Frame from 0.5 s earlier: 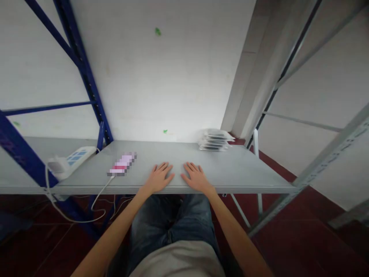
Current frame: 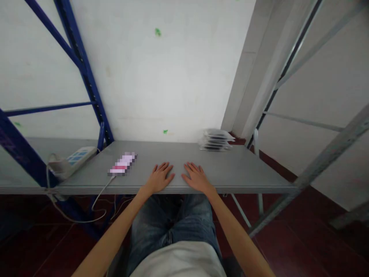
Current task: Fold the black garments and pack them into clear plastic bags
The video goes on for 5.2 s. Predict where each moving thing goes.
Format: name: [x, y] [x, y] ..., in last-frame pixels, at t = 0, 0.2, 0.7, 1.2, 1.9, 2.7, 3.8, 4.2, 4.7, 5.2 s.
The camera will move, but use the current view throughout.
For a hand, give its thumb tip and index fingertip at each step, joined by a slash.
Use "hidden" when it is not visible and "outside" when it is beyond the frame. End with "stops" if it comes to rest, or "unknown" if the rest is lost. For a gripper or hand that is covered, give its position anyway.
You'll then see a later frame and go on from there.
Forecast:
clear plastic bag: [216, 132] [216, 132] [216, 132] [216, 132] [216, 132] [214, 132] [178, 159] [176, 159] [173, 160] [177, 160]

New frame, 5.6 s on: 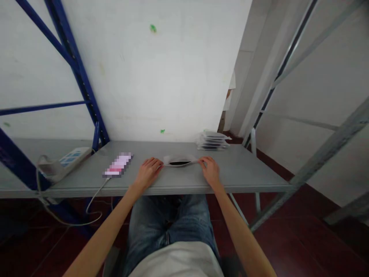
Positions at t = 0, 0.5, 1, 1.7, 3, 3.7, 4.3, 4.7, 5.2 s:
clear plastic bag: [180, 160] [182, 161] [176, 164] [171, 159] [187, 161] [203, 156] [229, 161] stops
black garment: [180, 163] [186, 166] [186, 165] [201, 165] [168, 161] [176, 163] [189, 162] [176, 163] [174, 163]
left hand: [162, 165]/[164, 166] [177, 177]/[177, 177] [181, 181]/[181, 171] [173, 173]/[174, 169] [174, 168]/[177, 169] [171, 169]/[171, 163] [180, 163]/[179, 162] [162, 166]/[159, 160] [156, 158]/[155, 156]
right hand: [200, 160]/[198, 161] [196, 167]/[193, 164] [180, 174]/[176, 171] [213, 167]/[207, 166] [177, 171]/[175, 168] [222, 161]/[221, 160] [204, 162]/[200, 158] [195, 167]/[191, 163] [197, 167]/[193, 165]

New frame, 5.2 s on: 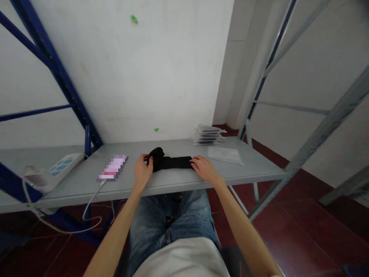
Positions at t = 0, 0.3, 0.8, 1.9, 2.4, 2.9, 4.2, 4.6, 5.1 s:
black garment: [170, 162] [170, 162] [171, 160] [165, 168] [170, 169] [170, 165] [164, 166] stops
clear plastic bag: [208, 129] [208, 129] [208, 129] [208, 129] [208, 129] [208, 129] [207, 129] [205, 130] [168, 159]
left hand: [151, 158]/[150, 156] [146, 161]/[143, 152] [151, 154]/[155, 151] [149, 153]/[149, 154] [164, 168]/[165, 166] [160, 143]/[160, 141] [172, 166]/[170, 156] [172, 169]/[171, 159] [163, 164]/[166, 153]
right hand: [193, 164]/[190, 162] [198, 160]/[194, 154] [196, 159]/[192, 153] [199, 168]/[195, 167] [199, 165]/[196, 165] [191, 143]/[189, 140] [217, 135]/[216, 126] [214, 133]/[211, 129] [181, 159]/[173, 155]

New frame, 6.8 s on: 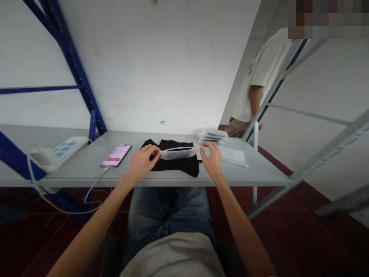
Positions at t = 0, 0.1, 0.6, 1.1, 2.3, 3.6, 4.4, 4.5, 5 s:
clear plastic bag: [178, 153] [178, 154] [177, 154] [175, 145] [181, 149] [241, 155] stops
black garment: [179, 149] [178, 151] [181, 161] [178, 152] [180, 159] [182, 154] [171, 154] [172, 154] [169, 149]
left hand: [160, 153]/[160, 153] [162, 154]/[162, 154] [170, 159]/[172, 159] [154, 149]/[155, 149] [168, 155]/[169, 156] [182, 161]/[182, 156] [159, 157]/[157, 148] [161, 159]/[160, 151] [147, 144]/[146, 144]
right hand: [201, 148]/[198, 146] [195, 150]/[191, 150] [185, 165]/[183, 156] [195, 151]/[188, 144] [190, 154]/[190, 155] [238, 162]/[236, 154] [183, 153]/[190, 151] [182, 151]/[190, 151] [192, 150]/[192, 147]

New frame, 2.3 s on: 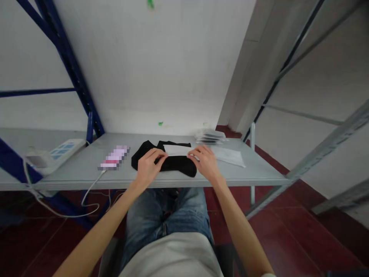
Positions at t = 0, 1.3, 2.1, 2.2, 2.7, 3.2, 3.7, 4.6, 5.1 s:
clear plastic bag: [179, 150] [238, 156] stops
black garment: [178, 160] [180, 155] [170, 155] [170, 155] [168, 150] [167, 151] [170, 151] [165, 156] [170, 155]
left hand: [166, 156]/[167, 157] [180, 163]/[180, 157] [157, 158]/[155, 149] [160, 160]/[158, 153] [146, 146]/[144, 146] [143, 148]/[132, 137] [150, 147]/[152, 143] [144, 139]/[144, 141] [159, 154]/[159, 153]
right hand: [188, 155]/[188, 156] [235, 162]/[234, 155] [182, 154]/[188, 153] [181, 152]/[188, 152] [190, 151]/[191, 148] [192, 150]/[192, 147] [194, 149]/[191, 144] [199, 162]/[195, 157] [194, 159]/[192, 154]

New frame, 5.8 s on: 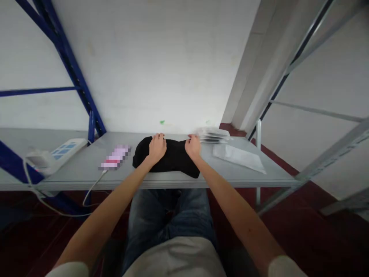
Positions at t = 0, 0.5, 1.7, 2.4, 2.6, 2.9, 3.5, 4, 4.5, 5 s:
clear plastic bag with black garment: [214, 133] [214, 133] [214, 133] [209, 133] [206, 132] [169, 156] [177, 157] stops
left hand: [165, 140]/[165, 137] [166, 159]/[160, 148] [172, 158]/[164, 146] [179, 167]/[175, 155] [177, 163]/[172, 148] [165, 161]/[166, 148] [165, 164]/[170, 154] [169, 159]/[170, 159] [165, 157]/[167, 156] [174, 166]/[176, 165]
right hand: [189, 141]/[187, 137] [169, 164]/[176, 154] [183, 158]/[189, 147] [217, 136]/[213, 133] [212, 134]/[209, 130] [182, 158]/[174, 153] [194, 159]/[192, 161] [190, 156]/[189, 158] [192, 156]/[188, 156] [187, 165]/[184, 158]

